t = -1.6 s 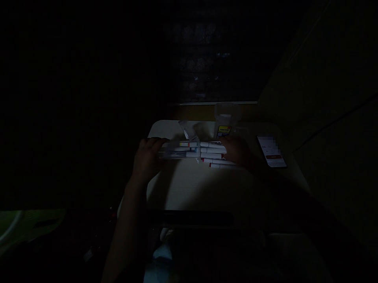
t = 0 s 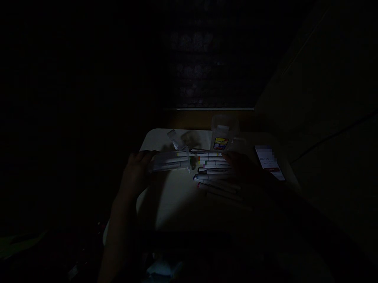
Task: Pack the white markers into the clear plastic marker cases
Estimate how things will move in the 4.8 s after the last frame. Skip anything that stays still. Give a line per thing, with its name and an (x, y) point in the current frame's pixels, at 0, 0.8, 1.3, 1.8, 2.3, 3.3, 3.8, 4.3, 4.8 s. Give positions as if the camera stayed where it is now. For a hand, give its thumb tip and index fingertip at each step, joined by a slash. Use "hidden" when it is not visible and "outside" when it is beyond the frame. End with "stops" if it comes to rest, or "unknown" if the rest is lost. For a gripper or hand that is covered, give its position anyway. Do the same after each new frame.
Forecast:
clear plastic marker case with hinged lid: (168, 161) (168, 165) (164, 166) (150, 168) (150, 167) (149, 131) (193, 127) (193, 132) (193, 132)
bunch of white markers: (215, 163) (217, 165) (219, 166) (219, 168) stops
left hand: (154, 169)/(159, 153) (156, 174)/(158, 158) (151, 174)/(153, 157) (131, 174)/(132, 157) (132, 173)/(133, 155) (168, 150)/(150, 134) (196, 143)/(190, 128) (196, 150)/(191, 136) (155, 156)/(155, 154)
right hand: (225, 179)/(221, 156) (211, 194)/(212, 167) (206, 206)/(206, 176) (203, 191)/(204, 164) (195, 175)/(190, 162) (216, 155)/(210, 152) (237, 145)/(230, 142) (234, 147)/(229, 139) (232, 154)/(232, 148)

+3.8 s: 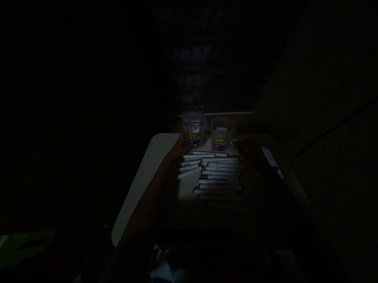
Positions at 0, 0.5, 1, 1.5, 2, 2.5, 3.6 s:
left hand: (197, 145)/(191, 132) (197, 152)/(193, 139) (159, 158)/(159, 157) (161, 159)/(162, 157) (161, 158)/(162, 157) (167, 152)/(168, 150) (226, 145)/(217, 129)
right hand: (236, 146)/(229, 143) (233, 148)/(228, 140) (231, 155)/(231, 149) (237, 155)/(233, 153) (232, 157)/(231, 151) (237, 159)/(233, 158) (237, 159)/(233, 158)

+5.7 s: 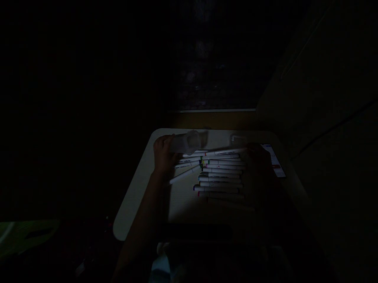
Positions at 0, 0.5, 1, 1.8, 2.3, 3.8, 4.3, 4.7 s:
white marker with orange-red tip: (227, 151) (216, 145) (209, 147) (186, 146) stops
white marker: hidden hidden hidden hidden (220, 156) (221, 155) (225, 150) (229, 145)
right hand: (247, 148)/(243, 148) (236, 146)/(233, 144) (227, 150)/(222, 148) (240, 153)/(235, 152) (237, 157)/(231, 157) (231, 154)/(231, 148) (247, 151)/(243, 151) (252, 149)/(248, 149)

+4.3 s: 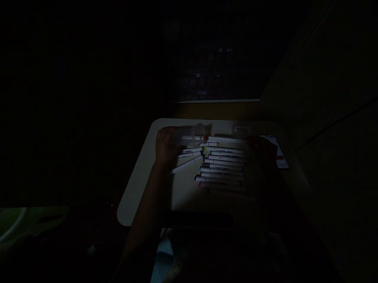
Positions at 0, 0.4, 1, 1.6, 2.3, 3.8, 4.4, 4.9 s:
white marker: (227, 140) (231, 134) (220, 142) (216, 142) (190, 139) hidden hidden hidden
white marker: hidden hidden hidden hidden (224, 149) (223, 139) (206, 141) (188, 140)
right hand: (250, 141)/(246, 142) (255, 139)/(251, 139) (236, 145)/(234, 144) (235, 147)/(231, 142) (227, 152)/(222, 146) (240, 143)/(247, 137) (226, 147)/(222, 147) (232, 145)/(226, 145)

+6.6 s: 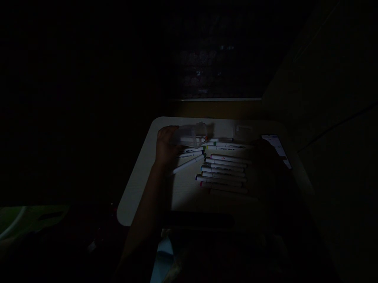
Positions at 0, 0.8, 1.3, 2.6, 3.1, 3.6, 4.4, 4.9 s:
white marker with green tip: (233, 145) (222, 142) (212, 142) (206, 142) (192, 141) (188, 141) (188, 142) hidden
white marker with yellow tip: hidden (226, 148) (226, 148) (226, 148) (226, 148) (226, 148) (229, 142) (231, 139)
right hand: (254, 160)/(252, 146) (242, 144)/(239, 142) (226, 146)/(224, 143) (225, 147)/(220, 144) (227, 146)/(223, 145) (239, 141)/(239, 136) unknown

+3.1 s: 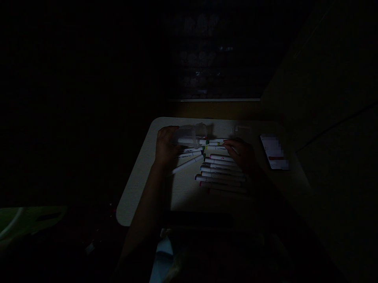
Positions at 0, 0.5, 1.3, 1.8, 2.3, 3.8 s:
white marker with yellow tip: (225, 148) (225, 148) (228, 143) (230, 139) (222, 143) (208, 156)
right hand: (226, 147)/(222, 145) (238, 141)/(238, 136) unknown

